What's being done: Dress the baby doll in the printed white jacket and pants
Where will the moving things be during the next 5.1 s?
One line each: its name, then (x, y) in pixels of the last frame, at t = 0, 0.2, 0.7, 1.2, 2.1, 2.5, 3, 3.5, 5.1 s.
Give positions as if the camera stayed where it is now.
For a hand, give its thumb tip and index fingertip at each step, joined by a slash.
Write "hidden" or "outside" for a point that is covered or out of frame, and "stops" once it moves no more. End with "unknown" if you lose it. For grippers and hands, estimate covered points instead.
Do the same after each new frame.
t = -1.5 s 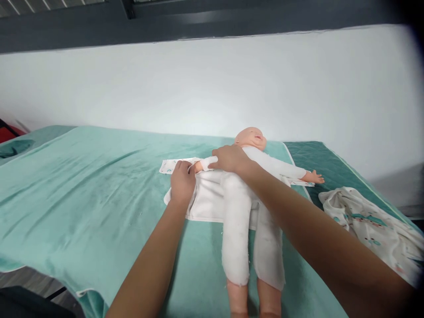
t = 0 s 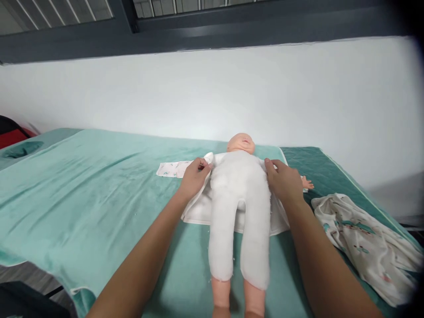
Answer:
baby doll: (240, 185) (235, 183) (230, 184) (238, 232) (235, 189) (235, 189) (235, 189) (238, 189) (223, 191)
printed white baby jacket: (202, 201) (198, 201) (198, 190) (210, 174) (212, 183) (211, 183) (213, 183) (218, 195) (258, 187)
left hand: (210, 165)/(208, 170) (214, 158)/(211, 164) (223, 150)/(221, 155) (260, 178)/(265, 177) (173, 184)/(173, 169) (161, 176)/(169, 163) (174, 171)/(178, 166) (236, 154)/(241, 147) (246, 169)/(249, 168)
right hand: (267, 161)/(266, 165) (261, 162)/(258, 162) (250, 168)/(247, 164) (252, 169)/(248, 166) (251, 167)/(248, 167) (254, 167)/(251, 168) (244, 163)/(238, 158) (273, 173)/(273, 179) (315, 154)/(315, 163)

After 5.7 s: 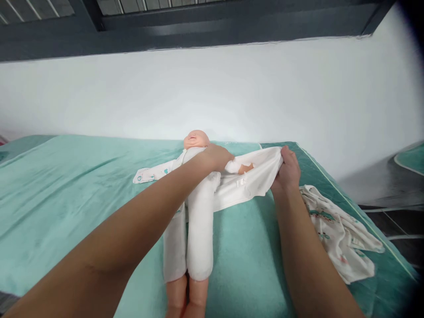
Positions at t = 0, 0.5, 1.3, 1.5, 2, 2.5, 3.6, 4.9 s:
baby doll: (201, 193) (200, 191) (199, 209) (196, 223) (199, 203) (199, 203) (199, 203) (202, 192)
printed white baby jacket: (238, 184) (242, 180) (190, 181) (191, 181) (199, 181) (199, 181) (197, 188) (205, 176)
left hand: (220, 169)/(224, 169) (219, 169)/(224, 169) (213, 150)/(211, 151) (204, 151)/(207, 150) (164, 192)/(168, 189) (169, 223)/(174, 217) (156, 229)/(164, 223) (178, 165)/(186, 164)
right hand: (286, 146)/(285, 159) (286, 139)/(285, 151) (198, 179)/(192, 166) (185, 195)/(181, 183) (227, 217)/(227, 200) (232, 215)/(229, 208) (238, 233)/(227, 235) (235, 167)/(234, 165)

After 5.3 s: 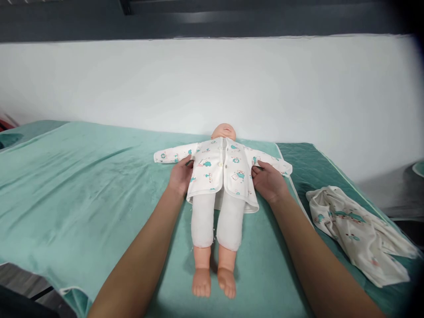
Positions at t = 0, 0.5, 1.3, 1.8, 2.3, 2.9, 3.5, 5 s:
left hand: (193, 156)/(198, 155) (175, 159)/(173, 156) (163, 164)/(149, 162) (176, 163)/(171, 158) (176, 164)/(168, 158) (192, 163)/(193, 160) (201, 176)/(202, 172) (182, 181)/(174, 172)
right hand: (257, 162)/(256, 160) (263, 164)/(262, 159) (263, 165)/(264, 161) (272, 169)/(274, 164) (293, 167)/(311, 161) (248, 171)/(253, 155) (246, 204)/(246, 188) (275, 192)/(273, 190)

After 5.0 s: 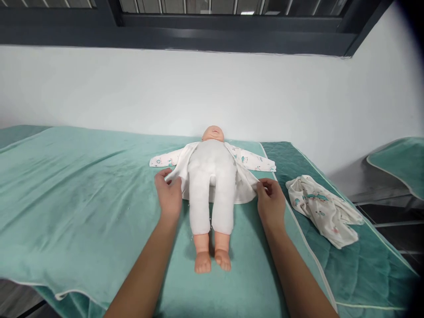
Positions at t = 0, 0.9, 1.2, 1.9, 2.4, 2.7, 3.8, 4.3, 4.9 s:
printed white baby pants: (322, 208) (322, 208) (322, 208) (322, 208) (322, 208) (322, 208) (322, 208) (322, 208) (308, 199)
left hand: (178, 179)/(170, 171) (182, 176)/(179, 173) (177, 175)/(174, 171) (181, 174)/(177, 171) (189, 173)/(188, 169) (184, 172)/(183, 168) (183, 177)/(182, 173) (203, 255)/(202, 232) (224, 248)/(229, 238)
right hand: (259, 183)/(258, 181) (244, 187)/(243, 181) (239, 161)/(241, 152) (236, 159)/(236, 158) (237, 162)/(232, 159) (243, 156)/(238, 152) (246, 180)/(240, 161) (299, 210)/(294, 194) (318, 205)/(320, 196)

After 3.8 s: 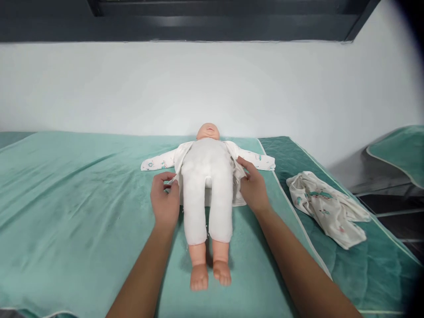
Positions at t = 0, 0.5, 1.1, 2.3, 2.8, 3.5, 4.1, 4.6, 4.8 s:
printed white baby pants: (325, 206) (325, 206) (311, 198) hidden outside hidden hidden hidden hidden
left hand: (175, 181)/(175, 177) (200, 270)/(197, 246) (223, 260)/(228, 248) (132, 215)/(163, 180) (145, 236)/(176, 207) unknown
right hand: (245, 181)/(236, 160) (302, 210)/(296, 193) (322, 203)/(323, 193) (259, 261)/(249, 246) (251, 253)/(232, 253) (261, 284)/(231, 253) unknown

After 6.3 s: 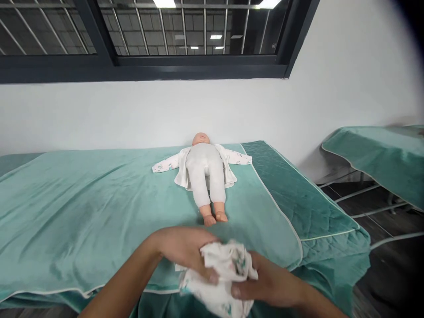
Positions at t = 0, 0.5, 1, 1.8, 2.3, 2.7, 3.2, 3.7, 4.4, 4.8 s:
printed white baby pants: (222, 278) (213, 231) (213, 230) (218, 227) (213, 217) (213, 216) (211, 212) (215, 216) stops
left hand: (223, 286)/(227, 269) (218, 198)/(218, 201) (221, 202)/(219, 203) (227, 204)/(226, 204) (223, 188)/(221, 184) (220, 193)/(220, 186) (217, 186)/(217, 180) (225, 192)/(225, 185) (233, 192)/(234, 193) (226, 197)/(225, 191)
right hand: (235, 296)/(221, 280) (230, 206)/(235, 213) (228, 201)/(227, 205) (234, 195)/(233, 198) (233, 185)/(229, 187) (234, 184)/(230, 185) (232, 183)/(228, 187) (235, 186)/(230, 190) (234, 191)/(227, 191) (239, 187)/(229, 187)

